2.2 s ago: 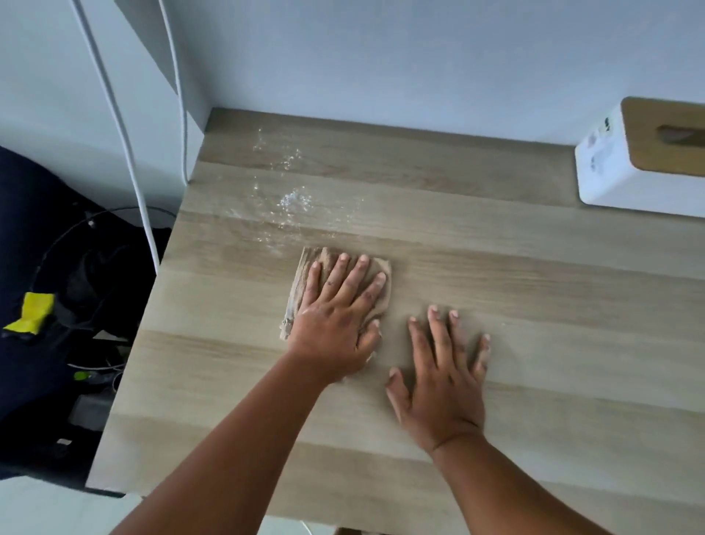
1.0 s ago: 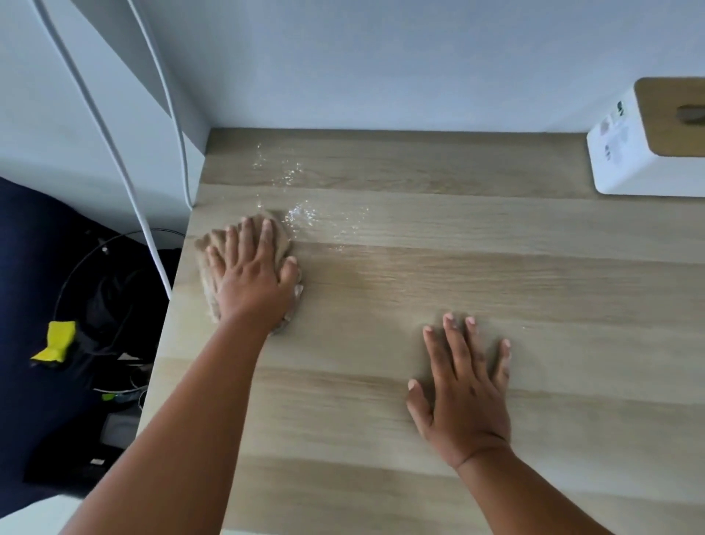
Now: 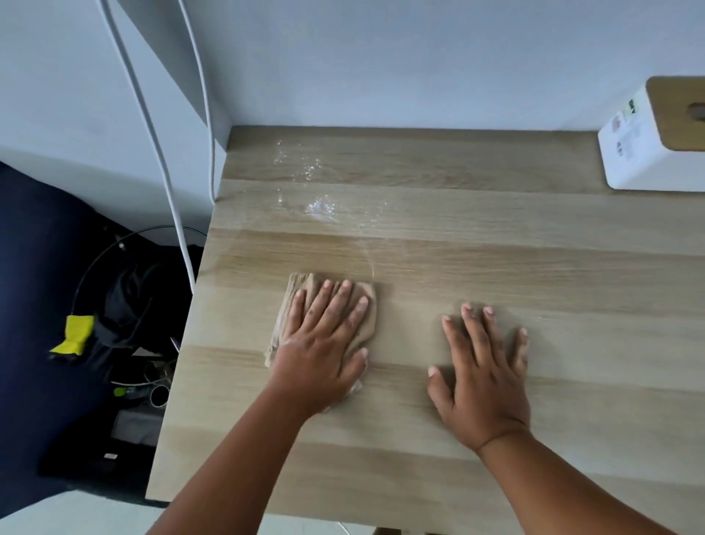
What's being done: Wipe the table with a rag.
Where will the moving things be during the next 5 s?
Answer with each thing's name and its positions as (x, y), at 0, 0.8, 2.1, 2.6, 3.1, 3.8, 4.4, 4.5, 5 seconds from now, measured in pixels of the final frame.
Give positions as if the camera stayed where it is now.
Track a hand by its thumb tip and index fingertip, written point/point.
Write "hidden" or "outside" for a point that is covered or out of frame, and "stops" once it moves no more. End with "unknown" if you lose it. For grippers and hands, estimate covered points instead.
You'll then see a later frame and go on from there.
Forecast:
beige cloth rag: (323, 329) (354, 303) (394, 307) (425, 217) (461, 296) (430, 314) (404, 317) (439, 344) (463, 227)
left hand: (360, 349)/(360, 301) (402, 306)/(383, 262) (277, 305)/(244, 265) stops
right hand: (436, 371)/(452, 320) (434, 369)/(452, 318) (359, 327)/(369, 283) (370, 215)/(402, 185) (421, 315)/(428, 273) (395, 327)/(391, 282) (368, 334)/(369, 287) (415, 360)/(398, 316) (432, 218)/(447, 185)

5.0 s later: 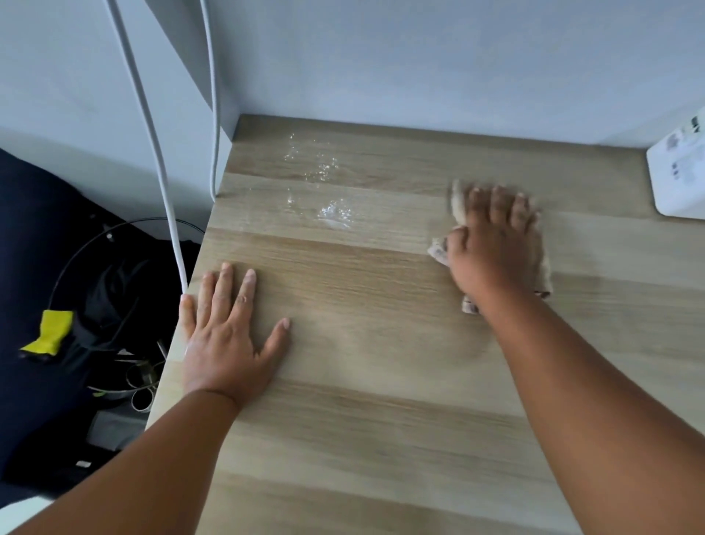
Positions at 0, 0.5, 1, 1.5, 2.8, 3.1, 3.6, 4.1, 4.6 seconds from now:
beige cloth rag: (496, 245) (483, 333) (390, 258) (417, 238) (427, 266) (346, 238) (402, 279) (300, 245) (282, 216)
left hand: (282, 319)/(247, 272) (283, 320)/(246, 272) (280, 320)/(244, 272) (281, 319)/(245, 272) (267, 316)/(247, 270) stops
right hand: (462, 233)/(479, 197) (448, 335)/(439, 291) (353, 272)/(346, 230) (378, 235)/(380, 198) (383, 255)/(401, 219) (301, 233)/(318, 194) (363, 270)/(372, 234) (267, 258)/(257, 226) (242, 220)/(234, 188)

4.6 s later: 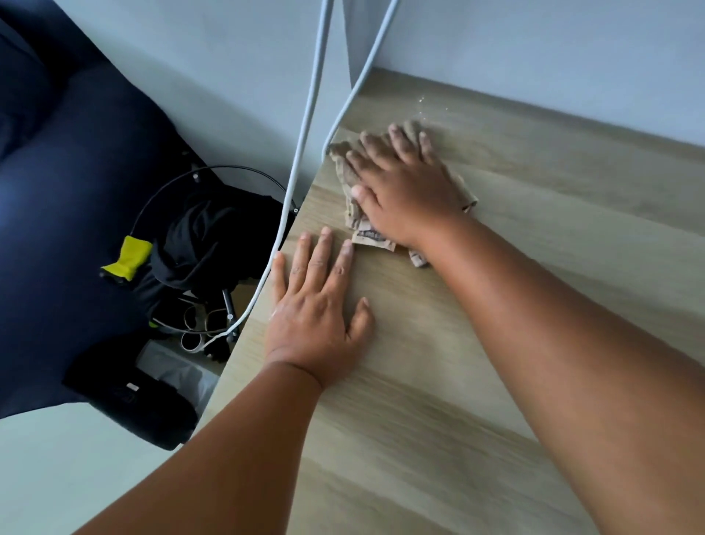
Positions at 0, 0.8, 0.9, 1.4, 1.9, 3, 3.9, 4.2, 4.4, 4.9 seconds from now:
beige cloth rag: (399, 190) (399, 206) (423, 237) (409, 183) (450, 216) (438, 144) (426, 154) (453, 170) (410, 120) (464, 188)
right hand: (358, 186)/(353, 149) (360, 204)/(354, 165) (386, 244)/(374, 207) (366, 176)/(365, 141) (413, 209)/(404, 172) (399, 133)/(420, 102) (388, 160)/(395, 130) (420, 171)/(421, 144) (374, 118)/(382, 98) (423, 204)/(428, 164)

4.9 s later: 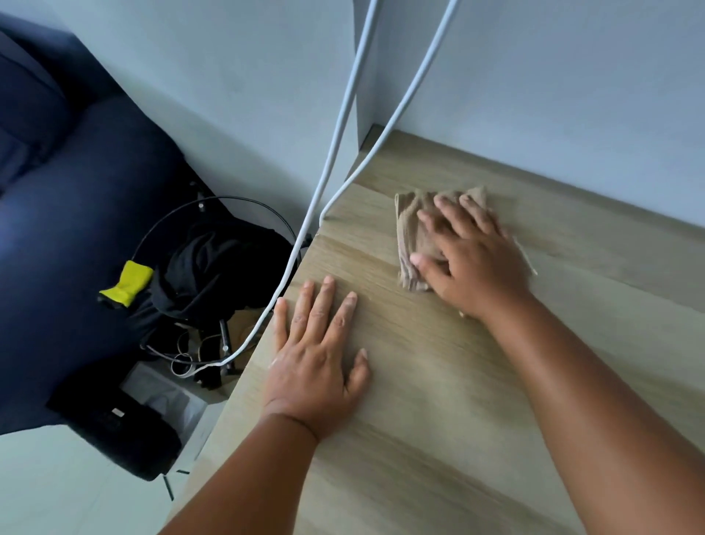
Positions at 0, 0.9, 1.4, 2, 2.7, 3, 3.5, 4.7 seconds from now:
beige cloth rag: (457, 243) (490, 208) (607, 289) (513, 306) (526, 530) (477, 365) (377, 420) (527, 500)
left hand: (361, 352)/(348, 294) (357, 349)/(346, 293) (358, 352)/(347, 296) (362, 350)/(350, 293) (334, 409)/(329, 346) (266, 508)/(254, 432) (268, 519)/(258, 442) (259, 522)/(258, 441)
right hand: (418, 256)/(424, 217) (449, 199)/(470, 173) (560, 284)/(576, 249) (466, 313)/(479, 271) (465, 534)/(492, 460) (419, 352)/(455, 305) (334, 447)/(346, 381) (470, 486)/(510, 433)

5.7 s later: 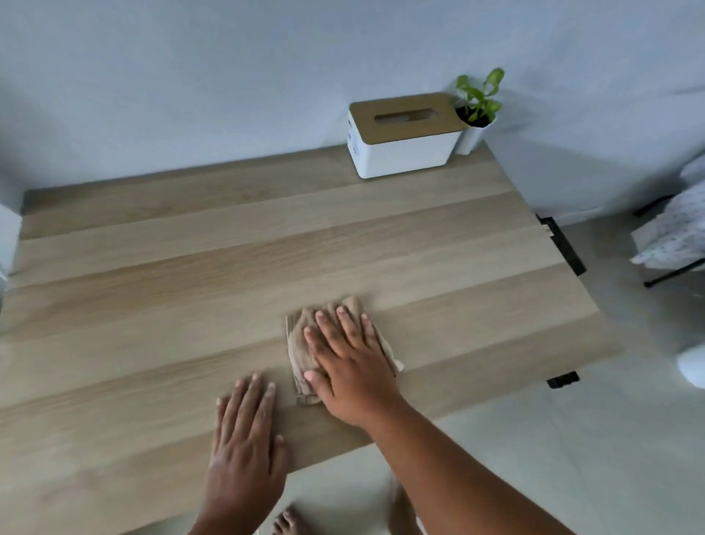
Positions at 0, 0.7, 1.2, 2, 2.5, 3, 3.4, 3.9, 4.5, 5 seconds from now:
beige cloth rag: (338, 351) (466, 305) (530, 261) (531, 252) (542, 292) (422, 253) (477, 231) (396, 237) (336, 212) (367, 221)
left hand: (280, 438)/(272, 391) (399, 333)/(386, 298) (407, 327)/(387, 293) (406, 326)/(385, 291) (406, 329)/(387, 291) (407, 330)/(388, 292) (409, 330)/(390, 293) (406, 335)/(388, 295) (404, 333)/(386, 294) (369, 319)/(345, 287)
right hand: (310, 376)/(311, 333) (432, 328)/(430, 292) (494, 268)/(500, 244) (496, 257)/(502, 231) (512, 310)/(505, 279) (394, 276)/(388, 249) (450, 239)/(455, 217) (373, 260)/(369, 232) (312, 233)/(306, 206) (347, 243)/(348, 217)

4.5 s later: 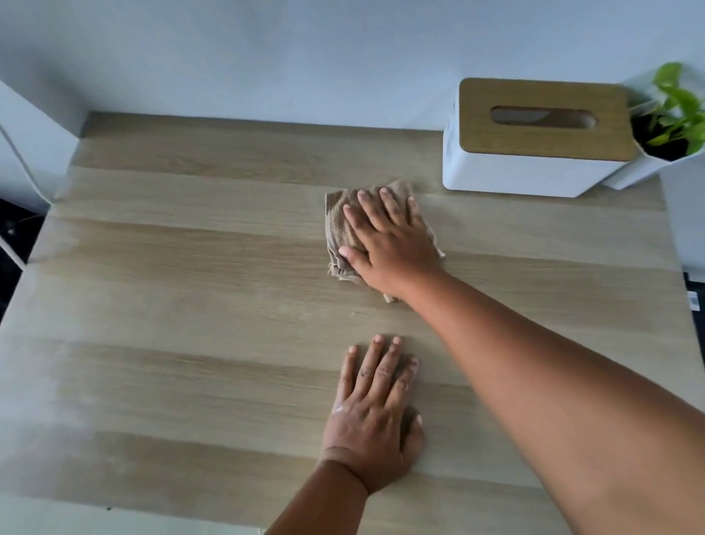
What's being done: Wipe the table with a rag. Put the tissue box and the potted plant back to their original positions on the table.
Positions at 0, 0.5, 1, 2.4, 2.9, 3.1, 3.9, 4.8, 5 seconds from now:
beige cloth rag: (379, 236) (435, 261) (411, 218) (433, 354) (523, 427) (550, 447) stops
left hand: (411, 418)/(408, 359) (369, 393)/(356, 339) (288, 298)/(268, 251) (286, 299)/(269, 254) (374, 391)/(359, 334) (420, 422)/(402, 356) (513, 367)/(468, 283) (522, 157)/(453, 116) (529, 147)/(469, 107)
right hand: (345, 248)/(352, 209) (382, 278)/(399, 238) (346, 211)/(367, 176) (382, 373)/(396, 324) (516, 477)/(536, 420) (566, 511)/(583, 450) (622, 370)/(636, 319) (586, 169)/(647, 131) (580, 159)/(642, 127)

